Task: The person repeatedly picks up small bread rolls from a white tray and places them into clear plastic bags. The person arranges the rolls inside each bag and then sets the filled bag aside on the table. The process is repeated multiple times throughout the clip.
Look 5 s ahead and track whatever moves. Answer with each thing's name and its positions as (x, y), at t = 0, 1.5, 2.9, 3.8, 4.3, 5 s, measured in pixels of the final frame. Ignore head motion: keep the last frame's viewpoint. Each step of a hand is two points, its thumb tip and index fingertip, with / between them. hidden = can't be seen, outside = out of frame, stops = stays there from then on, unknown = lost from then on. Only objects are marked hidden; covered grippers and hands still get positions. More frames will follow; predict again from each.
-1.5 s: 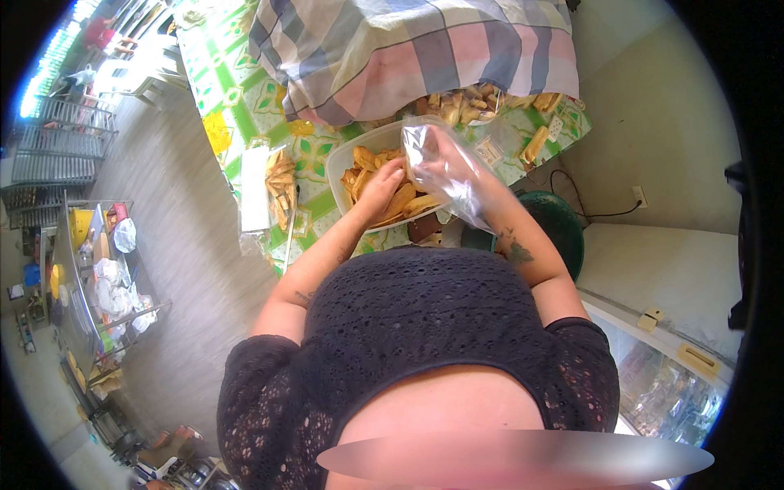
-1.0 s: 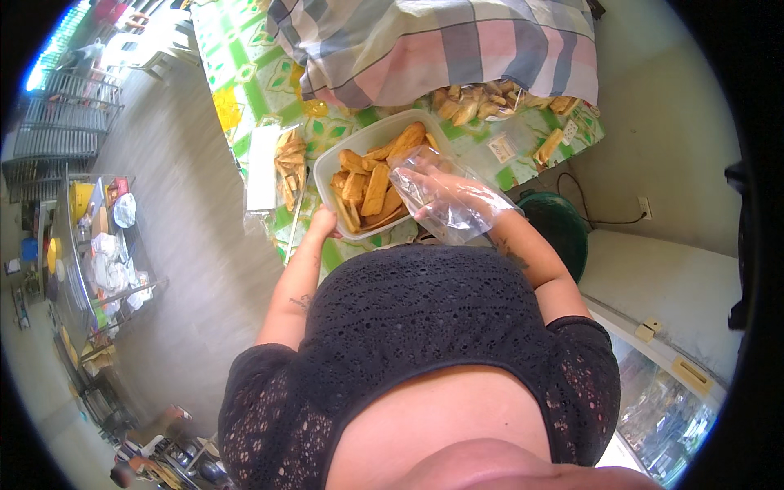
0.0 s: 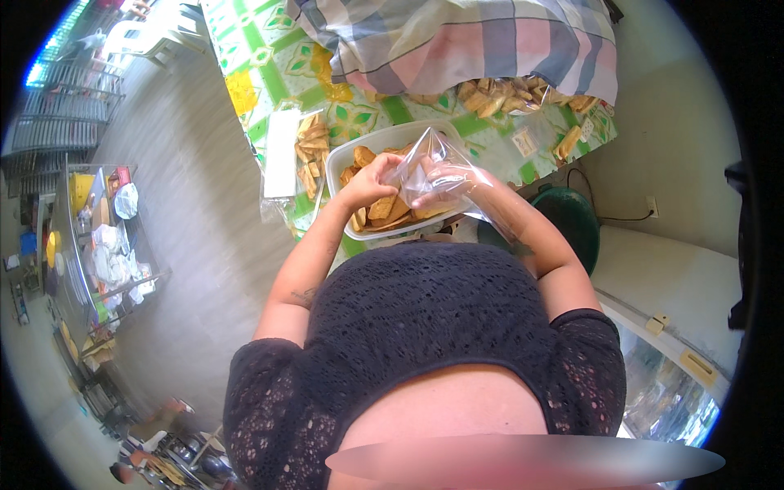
clear plastic bag: (443, 181) (441, 201) (355, 147) (348, 154) (356, 153) (383, 157)
bunch of toasted bread slices: hidden hidden hidden hidden (396, 219) (416, 168)
left hand: (395, 189)/(403, 163) (383, 183)/(395, 127) (287, 176)/(316, 153) (290, 190)/(315, 169) (292, 188)/(299, 164) (315, 170)/(333, 149)
right hand: (412, 193)/(400, 162) (381, 186)/(386, 161) (423, 166)/(419, 142) (412, 232)/(396, 207) (413, 228)/(397, 209) (424, 145)/(383, 133)

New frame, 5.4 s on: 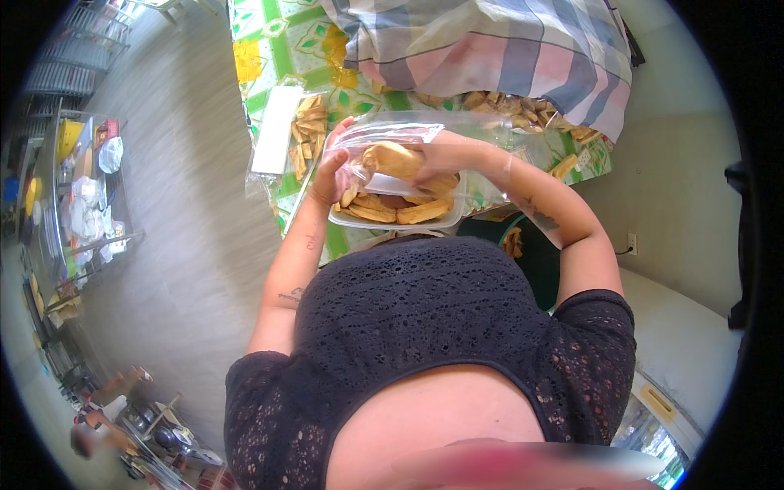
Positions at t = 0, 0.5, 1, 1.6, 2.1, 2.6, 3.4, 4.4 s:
clear plastic bag: (414, 149) (378, 145) (396, 138) (339, 139) (329, 149) (353, 146) (429, 161) (417, 160)
bunch of toasted bread slices: (393, 159) (453, 135) (376, 153) (342, 148) (332, 156) (345, 146) (396, 135) (429, 138)
bunch of toasted bread slices: hidden hidden hidden (422, 167) (423, 172) (417, 172) (401, 175) (393, 182)
left hand: (347, 150)/(353, 120) (300, 145)/(313, 126) (319, 139)/(338, 122) (279, 168)/(310, 157) (281, 172)/(309, 161) (283, 167)/(307, 147) (359, 160)/(370, 117) (372, 148)/(391, 114)
right hand: (413, 179)/(391, 142) (474, 123)/(422, 125) (398, 152)/(369, 135) (425, 191)/(425, 162) (428, 174)/(435, 158) (415, 183)/(430, 166) (419, 185)/(390, 154) (454, 157)/(455, 147)

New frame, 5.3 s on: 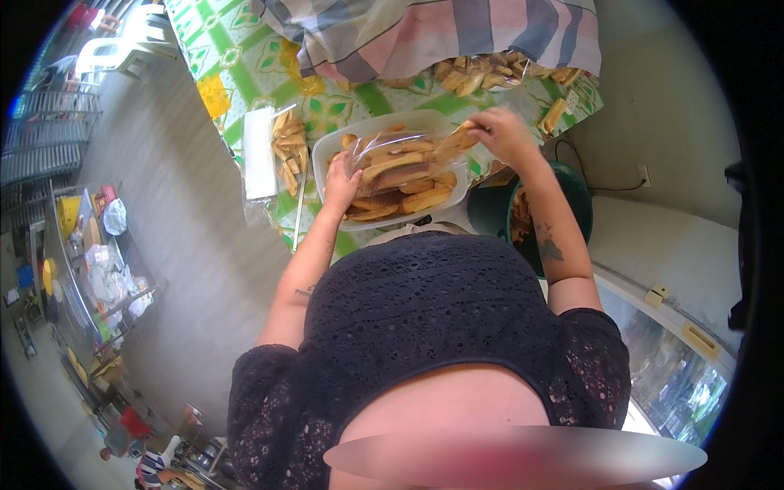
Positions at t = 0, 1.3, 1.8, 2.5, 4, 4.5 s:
long knife: (299, 214) (294, 220) (225, 209) (527, 105) (411, 187) (351, 178)
toasted bread slice: (454, 143) (299, 214) (356, 194) (411, 185) (356, 187) (322, 197)
left hand: (362, 172)/(345, 149) (299, 254)/(295, 251) (234, 250)/(227, 241) (430, 179)/(437, 150) (375, 181)/(380, 167) (306, 171)/(339, 163)
right hand: (471, 132)/(470, 121) (305, 206)/(293, 198) (366, 177)/(365, 162) (503, 97)/(482, 76) (427, 179)/(430, 193) (362, 183)/(369, 188)

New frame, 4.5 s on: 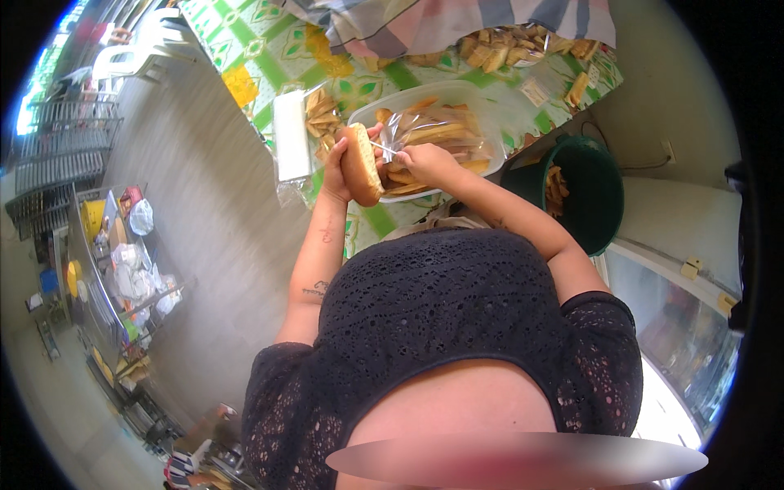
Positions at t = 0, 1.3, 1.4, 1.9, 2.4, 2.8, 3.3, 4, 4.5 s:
clear plastic bag: (431, 140) (434, 137) (435, 138) (436, 143) (433, 141) (433, 127) (428, 107) (462, 123) (470, 118)
long knife: (387, 149) (345, 188) stops
bunch of toasted bread slices: (432, 138) (430, 138) (433, 139) (423, 142) (421, 140) (414, 134) (418, 123) (439, 134) (441, 134)
toasted bread slice: (360, 164) (495, 115) (527, 129) (528, 135) (476, 141) (426, 134) hidden hidden hidden
left hand: (344, 137)/(375, 131) (391, 149)/(376, 123) (400, 155)/(384, 126) (384, 147)/(377, 131) (374, 145)/(375, 133) (383, 150)/(399, 124) (364, 119)/(399, 99) (384, 117)/(423, 96) (396, 118)/(432, 97)
right hand: (400, 150)/(407, 157) (520, 110)/(510, 108) (543, 117)/(538, 116) (544, 121)/(540, 122) (492, 141)/(483, 128) (442, 132)/(427, 121) (488, 112)/(455, 74) (476, 104)/(447, 98) (477, 115)/(445, 96)

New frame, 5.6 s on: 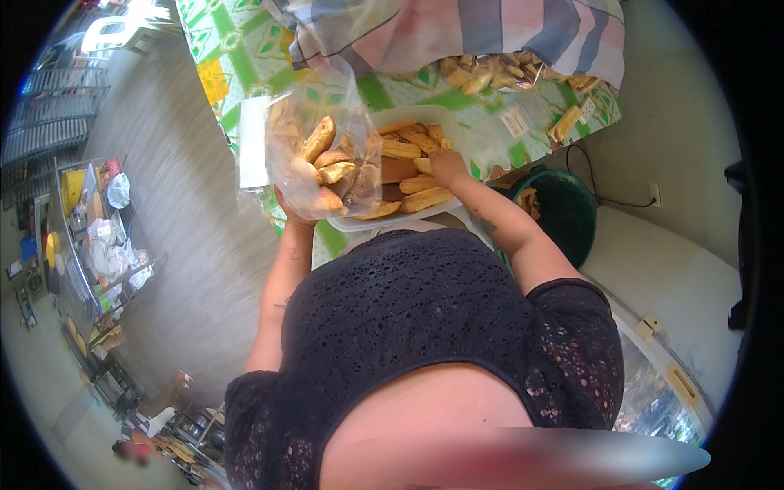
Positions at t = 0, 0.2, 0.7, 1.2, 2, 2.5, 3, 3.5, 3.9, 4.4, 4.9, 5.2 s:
clear plastic bag: (325, 149) (325, 153) (339, 145) (323, 151) (331, 141) (360, 128) (351, 134) (369, 133) (377, 122) (383, 124) (371, 117) (387, 118)
bunch of toasted bread slices: (321, 169) (322, 170) (335, 154) (323, 163) (313, 155) (341, 137) (333, 149) (350, 147) (348, 139) hidden hidden hidden
bunch of toasted bread slices: hidden hidden (398, 162) (393, 176) (446, 121) (426, 97) (443, 113) (425, 116) (400, 127) (407, 132) (381, 109) (377, 128)
left hand: (279, 177)/(308, 139) (285, 172)/(307, 139) (321, 144)/(317, 125) (307, 152)/(311, 130) (265, 176)/(285, 153) (281, 152)/(310, 127) (272, 160)/(302, 135) (284, 156)/(314, 120) (296, 145)/(322, 108) (323, 142)/(362, 119) (311, 142)/(346, 116) (304, 147)/(332, 103)
right hand: (436, 174)/(435, 161) (428, 162)/(433, 145) (395, 164)/(400, 146) (390, 188)/(380, 165) (457, 136)/(434, 111) (466, 104)/(407, 84) (486, 122)/(420, 82) (466, 126)/(419, 91) (418, 130)/(370, 93) (377, 72)/(368, 72) (430, 114)/(411, 70) (433, 133)/(433, 117)

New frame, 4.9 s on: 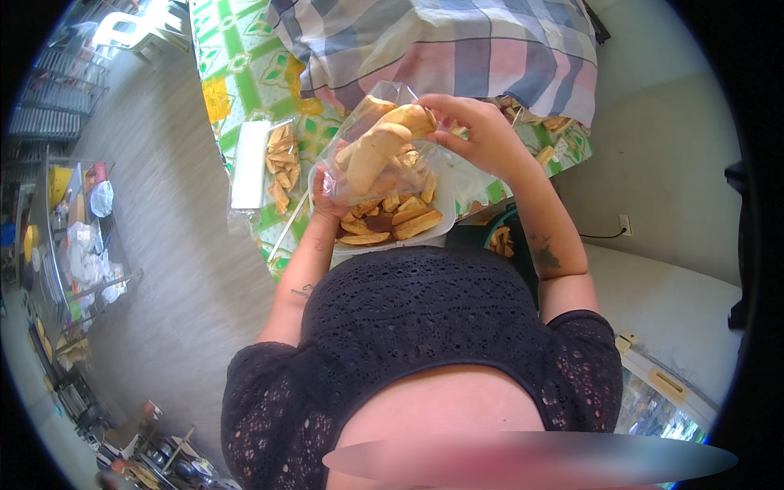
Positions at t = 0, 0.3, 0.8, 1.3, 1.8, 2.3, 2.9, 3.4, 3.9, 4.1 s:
clear plastic bag: (375, 145) (389, 147) (378, 138) (394, 168) (399, 157) (381, 154) (334, 177) (361, 181) (375, 166) (374, 165)
bunch of toasted bread slices: (385, 138) (379, 155) (368, 149) (374, 181) (380, 176) (359, 167) (332, 180) (358, 182) (357, 177) (353, 178)
left hand: (314, 165)/(345, 146) (312, 166)/(337, 131) (295, 172)/(316, 129) (332, 163)/(354, 144) (335, 150)/(370, 150) (297, 153)/(338, 140) (269, 191)/(296, 183) (285, 185)/(315, 177) (297, 159)/(315, 143) (291, 159)/(311, 141)
right hand: (432, 141)/(420, 104) (429, 161)/(429, 149) (424, 131)/(426, 111) (414, 168)/(393, 148) (401, 166)/(396, 141) (424, 136)/(414, 129) (374, 187)/(366, 170) (414, 163)/(410, 148) (429, 175)/(418, 148) (433, 175)/(418, 151)

